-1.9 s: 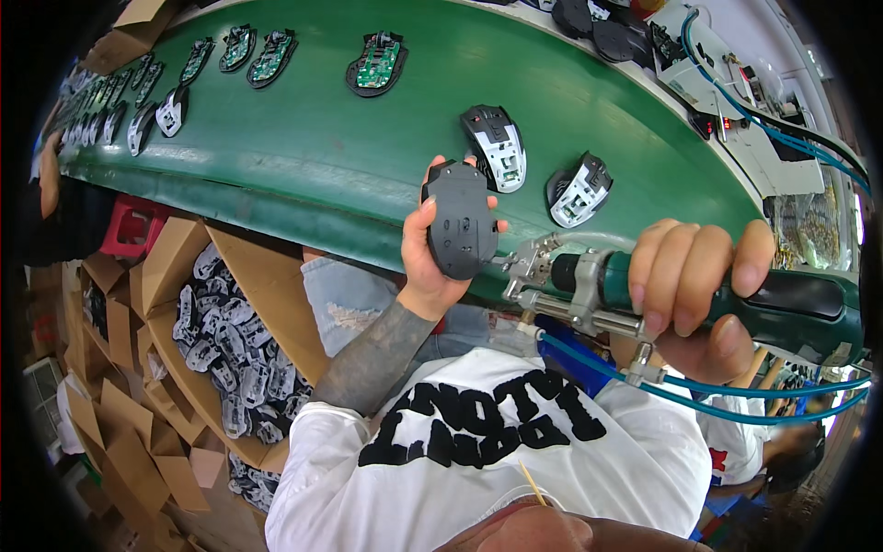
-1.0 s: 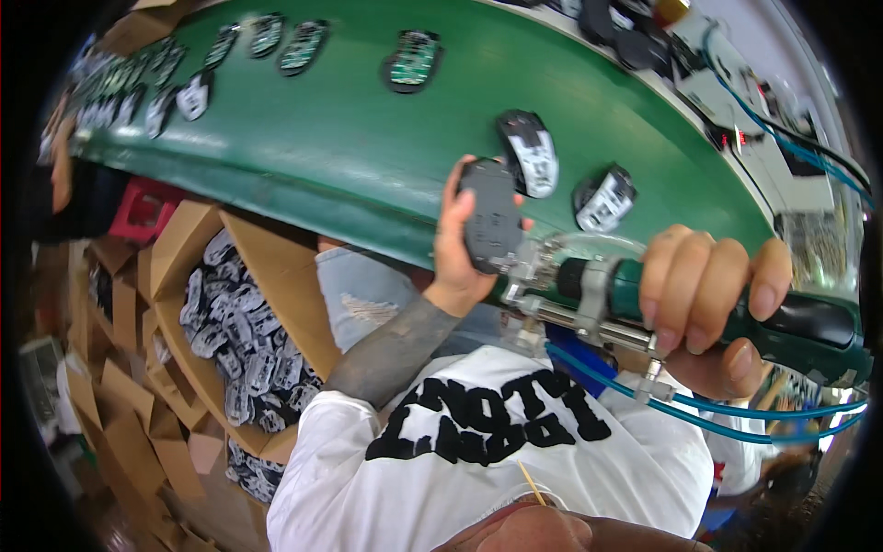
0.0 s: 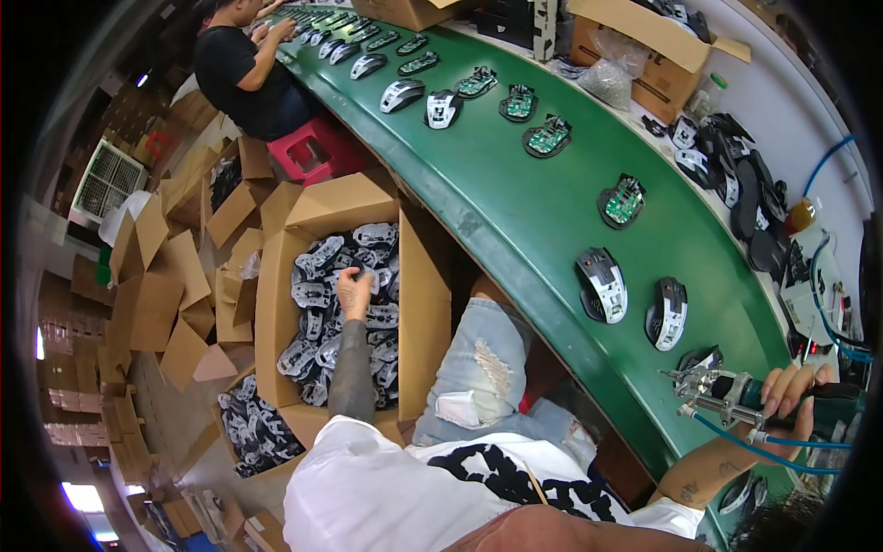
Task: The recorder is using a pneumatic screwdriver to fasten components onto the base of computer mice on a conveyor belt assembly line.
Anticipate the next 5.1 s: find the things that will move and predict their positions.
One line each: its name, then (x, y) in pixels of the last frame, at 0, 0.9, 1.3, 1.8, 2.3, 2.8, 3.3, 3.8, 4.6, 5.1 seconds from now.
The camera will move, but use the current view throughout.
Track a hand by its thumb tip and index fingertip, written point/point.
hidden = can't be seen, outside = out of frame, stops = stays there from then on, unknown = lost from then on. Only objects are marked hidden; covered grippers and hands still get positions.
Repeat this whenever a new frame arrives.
green pneumatic screwdriver: (786, 403) (811, 404) (821, 404) (796, 388) (796, 391) (806, 395) (792, 393) stops
black and white computer mouse: (362, 276) (651, 194) (669, 208) (609, 222) stops
black and white computer mouse: (441, 109) (441, 109) (441, 109) (441, 109) (521, 110) (569, 135) (572, 149) (563, 162) (555, 182) (555, 182)
black and white computer mouse: (402, 95) (402, 95) (402, 95) (402, 95) (402, 95) (402, 95) (402, 95) (402, 95) (402, 95) (557, 103)
left hand: (369, 273)/(356, 268) (614, 202)/(597, 161) (630, 214)/(620, 173) (611, 177)/(610, 160) (525, 129)/(498, 98) (572, 158)/(555, 118) (574, 173)/(569, 131) (562, 186)/(556, 140) (466, 89)/(448, 65) (559, 119)/(530, 92)
right hand: (807, 402)/(817, 371) (807, 401)/(817, 369) (806, 385)/(815, 358) (798, 387)/(812, 355) (795, 385)/(808, 354) (796, 386)/(807, 358) (792, 386)/(807, 357) (795, 385)/(808, 355) (802, 390)/(813, 368) (798, 386)/(810, 360)

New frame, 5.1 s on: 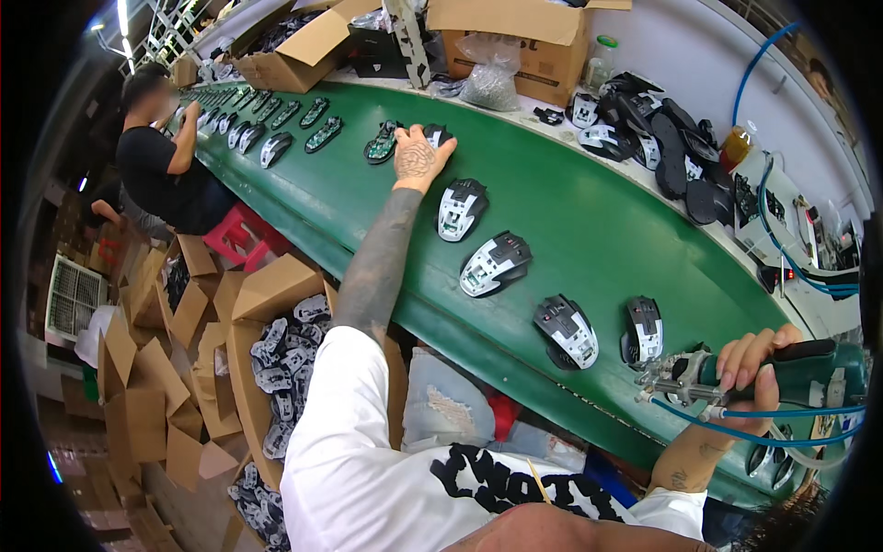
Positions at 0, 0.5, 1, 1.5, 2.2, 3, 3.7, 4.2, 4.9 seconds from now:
green pneumatic screwdriver: (766, 373) (769, 376) (765, 374) (760, 379) (775, 380) (762, 400) (781, 390) (737, 384) (725, 371)
black and white computer mouse: (566, 331) (566, 331) (566, 331) (566, 331) (566, 331) (569, 343) (621, 382) stops
black and white computer mouse: (495, 264) (495, 264) (495, 264) (495, 264) (495, 264) (495, 264) (533, 281) (551, 351) (549, 355)
black and white computer mouse: (435, 137) (443, 145) (420, 179) (388, 231) stops
left hand: (449, 147)/(413, 129) (456, 154)/(420, 133) (425, 190)/(414, 155) (384, 158)/(379, 146) (509, 244)/(499, 214) (538, 307)/(559, 281) (539, 295)/(539, 261) (532, 324)/(558, 298) (535, 331)/(560, 302)
right hand: (765, 372)/(777, 333) (759, 374)/(771, 334) (761, 375)/(774, 331) (766, 381)/(779, 337) (775, 377)/(784, 330) (783, 368)/(789, 333) (790, 383)/(797, 339) (771, 393)/(786, 331) (763, 379)/(778, 327)

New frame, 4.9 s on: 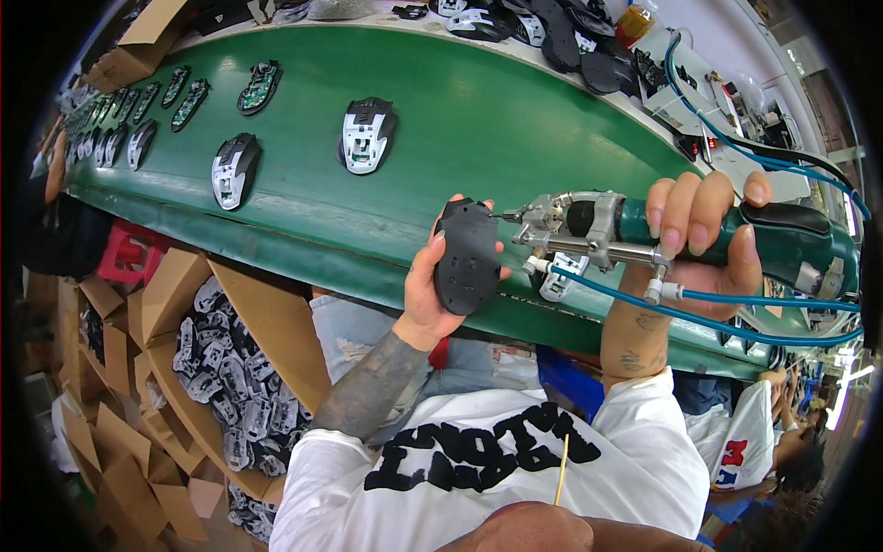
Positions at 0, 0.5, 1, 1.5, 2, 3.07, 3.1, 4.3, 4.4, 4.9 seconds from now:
green pneumatic screwdriver: (704, 235) (730, 253) (717, 240) (722, 300) (692, 299) (693, 307) (690, 304) (715, 242) (713, 241) (700, 234)
black and white computer mouse: (466, 257) (473, 253) (479, 259) (447, 246) (446, 243) (469, 247) (470, 245) (548, 221) stops
black and white computer mouse: (367, 135) (367, 135) (367, 135) (367, 135) (367, 135) (367, 135) (367, 135) (475, 256) stops
left hand: (442, 234)/(463, 196) (447, 226)/(466, 192) (459, 232)/(479, 199) (417, 222)/(437, 187) (415, 221)/(433, 183) (437, 223)/(452, 190) (437, 222)/(452, 189) (442, 225)/(466, 197) (447, 227)/(471, 199) (443, 223)/(473, 197)
right hand: (755, 240)/(758, 179) (793, 273)/(806, 219) (757, 244)/(769, 181) (787, 337)/(805, 266) (728, 347)/(750, 257) (738, 360)/(758, 276) (730, 359)/(749, 275) (746, 248)/(756, 189) (740, 246)/(754, 188) (725, 232)/(732, 185)

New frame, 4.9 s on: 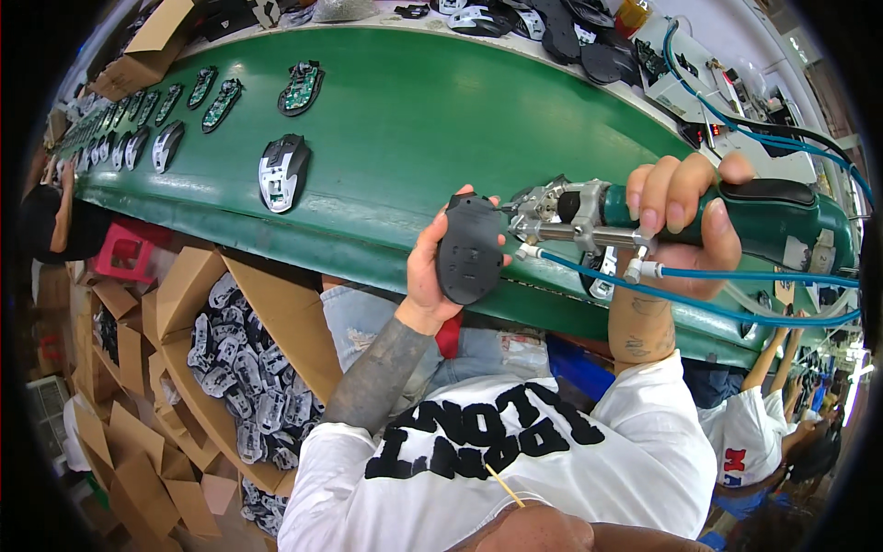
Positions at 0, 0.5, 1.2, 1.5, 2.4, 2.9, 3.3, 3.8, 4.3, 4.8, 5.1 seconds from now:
green pneumatic screwdriver: (697, 217) (712, 232) (732, 239) (718, 236) (731, 278) (691, 286) (688, 289) (729, 311) (693, 312) (732, 287) (756, 265)
black and white computer mouse: (470, 248) (486, 252) (475, 248) (479, 252) (446, 240) (448, 246) (447, 245) (444, 248) (455, 249) (485, 232) (531, 239)
black and white computer mouse: (283, 172) (283, 172) (283, 172) (283, 172) (283, 172) (283, 172) (283, 172) (283, 172) (283, 172) (283, 172) (321, 173)
left hand: (440, 214)/(471, 187) (460, 219)/(482, 192) (447, 213)/(472, 188) (453, 217)/(478, 190) (419, 210)/(446, 179) (411, 217)/(433, 183) (410, 217)/(433, 184) (413, 213)/(432, 181) (425, 212)/(439, 180) (481, 194)/(468, 159) (356, 175)/(326, 141)
right hand: (723, 214)/(730, 163) (758, 244)/(770, 179) (807, 272)/(816, 221) (775, 258)/(786, 200) (803, 311)/(819, 242) (735, 338)/(749, 237) (735, 334)/(749, 249) (798, 357)/(822, 270) (738, 370)/(767, 276) (800, 320)/(817, 245) (787, 273)/(788, 195)

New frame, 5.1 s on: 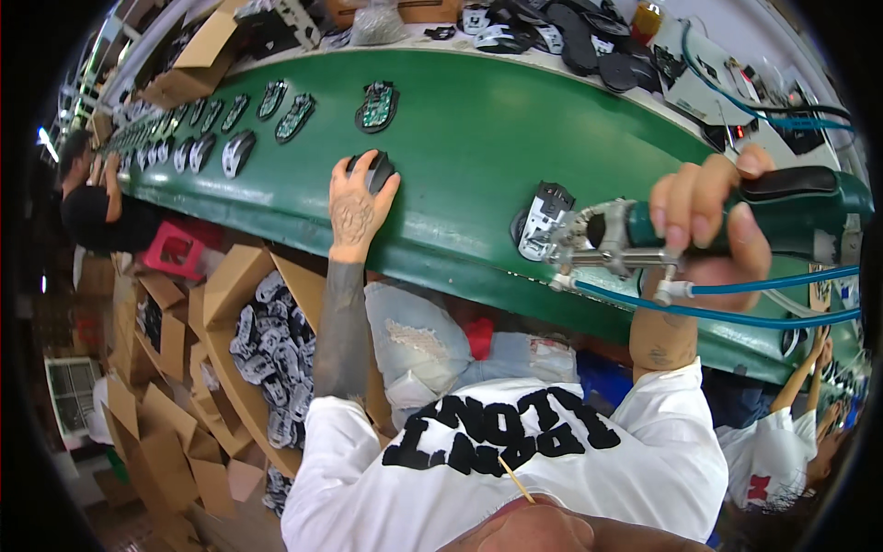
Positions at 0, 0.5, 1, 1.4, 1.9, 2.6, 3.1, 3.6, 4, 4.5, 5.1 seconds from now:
green pneumatic screwdriver: (724, 221) (681, 207) (662, 205) (653, 199) (698, 229) (674, 209) (667, 207) (703, 259) (671, 254) (634, 243) (666, 272)
black and white computer mouse: (370, 172) (464, 242) (460, 235) (463, 237) (466, 239) (470, 238) (472, 240) (439, 232) (446, 229) (443, 228) (442, 234)
left hand: (402, 180)/(375, 149) (460, 227)/(481, 194) (467, 224)/(492, 196) unknown
right hand: (757, 224)/(748, 150) (731, 213)/(728, 147) (731, 212)/(729, 141) (713, 202)/(710, 140) (792, 253)/(794, 182) (741, 222)/(740, 154) (732, 215)/(730, 151) (782, 291)/(779, 206) (742, 295)/(742, 209) (673, 272)/(672, 200) (743, 322)/(759, 233)

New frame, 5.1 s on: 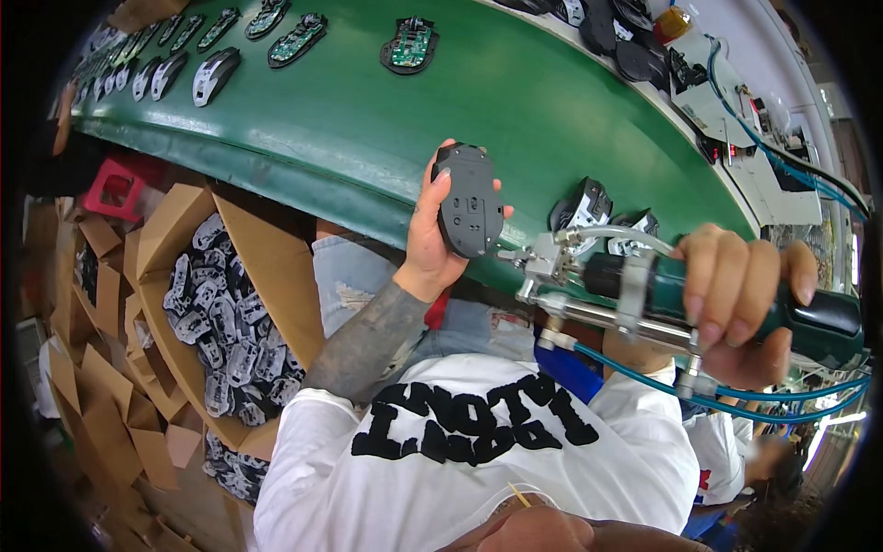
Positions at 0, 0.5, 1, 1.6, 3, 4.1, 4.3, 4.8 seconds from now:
green pneumatic screwdriver: (717, 293) (701, 283) (702, 252) (780, 200) (774, 258) (768, 204) (776, 205) (774, 200)
black and white computer mouse: (469, 200) (469, 202) (459, 188) (499, 134) (563, 142) stops
black and white computer mouse: (215, 76) (215, 76) (215, 76) (215, 76) (226, 54) (520, 85) stops
left hand: (443, 176)/(454, 143) (445, 179)/(455, 144) (444, 167)/(447, 139) (508, 166)/(489, 108) (266, 73)/(247, 47) (432, 56)/(426, 40) (235, 117)/(215, 110) (237, 277)/(211, 280)
right hand: (779, 356)/(810, 286) (752, 344)/(781, 259) (733, 298)/(743, 217) (762, 175)/(763, 152) (759, 250)/(760, 203) (721, 198)/(734, 161) (732, 199)/(743, 165) (725, 189)/(735, 150)

